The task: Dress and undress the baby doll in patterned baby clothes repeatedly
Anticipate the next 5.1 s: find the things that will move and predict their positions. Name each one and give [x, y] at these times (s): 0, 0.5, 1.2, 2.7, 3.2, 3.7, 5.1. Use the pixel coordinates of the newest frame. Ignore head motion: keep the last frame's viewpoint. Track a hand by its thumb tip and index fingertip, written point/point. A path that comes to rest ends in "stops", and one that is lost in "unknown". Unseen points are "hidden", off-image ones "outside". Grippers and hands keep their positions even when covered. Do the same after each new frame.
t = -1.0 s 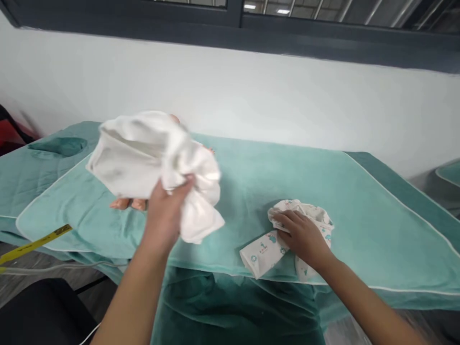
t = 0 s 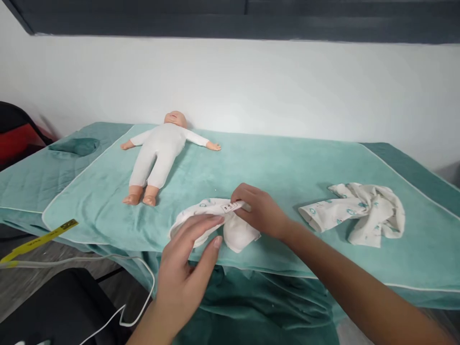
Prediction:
white patterned baby shirt: [219, 216] [235, 241] [238, 179] [240, 184] [239, 186] [236, 187] [245, 172]
left hand: [219, 235]/[224, 214] [207, 222]/[224, 207] [178, 161]/[187, 155] [229, 169]/[225, 158] [229, 169]/[225, 162] [229, 170]/[224, 161] [236, 155]/[233, 150]
right hand: [238, 206]/[234, 207] [235, 254]/[240, 235] [296, 160]/[281, 153] [250, 169]/[255, 157] [250, 169]/[252, 161] [235, 170]/[240, 161] [257, 157]/[254, 155]

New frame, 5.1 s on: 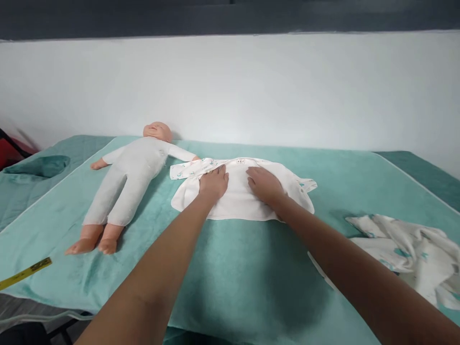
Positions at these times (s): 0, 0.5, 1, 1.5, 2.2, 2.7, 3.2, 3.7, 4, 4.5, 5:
baby doll: [137, 168] [137, 168] [137, 168] [137, 168] [137, 168] [137, 168] [137, 168] [136, 167] [139, 162] [203, 154] [247, 181]
left hand: [227, 174]/[224, 166] [240, 196]/[237, 183] [246, 205]/[248, 194] [244, 204]/[248, 194] [243, 203]/[248, 194] [242, 202]/[247, 193] [228, 200]/[229, 200] [116, 162]/[128, 168] [107, 157]/[124, 157] [173, 152]/[183, 145] [234, 175]/[236, 177]
right hand: [253, 176]/[249, 173] [302, 181]/[306, 182] [312, 172]/[306, 163] unknown

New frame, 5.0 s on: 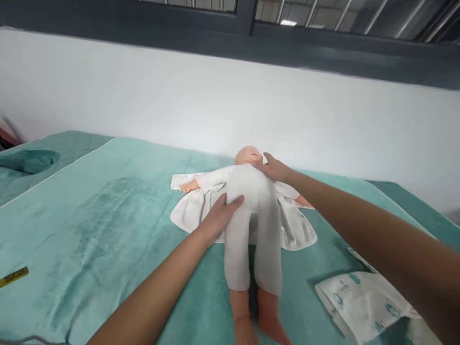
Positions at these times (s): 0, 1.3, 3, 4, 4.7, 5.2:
white patterned baby shirt: [244, 213] [218, 208] [220, 188] [225, 171] [222, 177] [231, 193]
baby doll: [252, 199] [261, 205] [259, 199] hidden hidden [244, 202]
left hand: [244, 194]/[242, 195] [197, 169]/[198, 172] [234, 183]/[240, 173] [258, 179]/[273, 179] [272, 191]/[285, 193] [221, 164]/[220, 162]
right hand: [253, 162]/[263, 155] [209, 182]/[224, 183] [264, 184]/[263, 187] unknown

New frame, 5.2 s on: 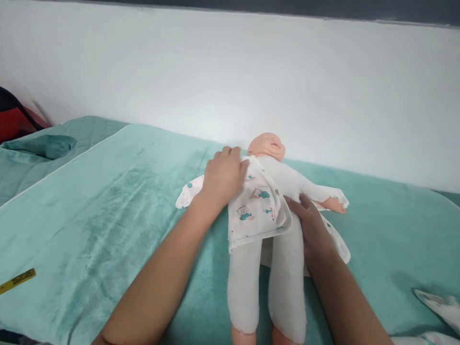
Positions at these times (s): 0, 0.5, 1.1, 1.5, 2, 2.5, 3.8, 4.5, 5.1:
white patterned baby shirt: [255, 201] [252, 203] [251, 202] [249, 210] [242, 218] [241, 208] [341, 231] [314, 234] hidden
baby doll: [270, 211] [269, 209] [271, 209] [265, 216] [256, 219] [255, 219] [233, 212] [245, 228] [246, 239]
left hand: [246, 163]/[244, 160] [226, 160]/[230, 165] [232, 151]/[233, 155] [248, 155]/[249, 160] [257, 177]/[258, 172] [292, 185]/[296, 191] [282, 192]/[279, 184] [251, 171]/[259, 174] [252, 240]/[262, 217]
right hand: [283, 197]/[284, 187] [285, 198]/[284, 186] [287, 199]/[286, 182] [278, 204]/[276, 187] [274, 201]/[272, 187] [285, 195]/[273, 199] [379, 199]/[382, 213] [303, 271]/[280, 241] [299, 267]/[289, 253]

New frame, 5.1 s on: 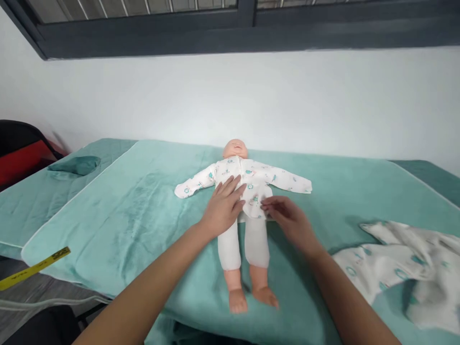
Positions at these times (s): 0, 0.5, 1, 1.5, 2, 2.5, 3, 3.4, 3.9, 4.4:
white patterned baby shirt: [243, 186] [246, 212] stops
white patterned baby pants: [406, 266] [392, 268] [253, 242] [226, 318] [226, 279] [230, 288] [223, 283] [226, 270] [249, 321] [249, 321]
left hand: [242, 201]/[247, 187] [251, 265]/[261, 247] [252, 253]/[242, 215] [167, 218]/[177, 197] [236, 278]/[225, 215] [230, 295]/[244, 228] [222, 264]/[234, 226] [207, 260]/[219, 212] [258, 324]/[270, 307] [261, 326]/[273, 301]
right hand: [271, 210]/[266, 205] [404, 256]/[404, 242] [285, 255]/[285, 234] unknown

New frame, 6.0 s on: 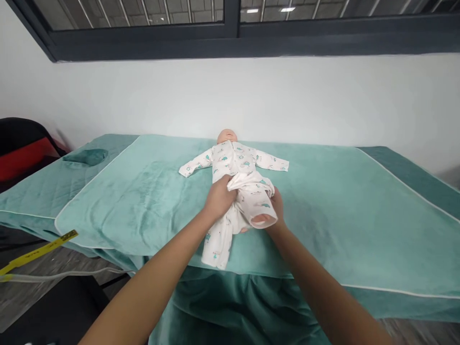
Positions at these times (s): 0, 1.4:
white patterned baby pants: [241, 206] [228, 210]
left hand: [234, 192]/[238, 185] [224, 176]/[227, 176]
right hand: [256, 191]/[251, 189] [240, 195]/[231, 189]

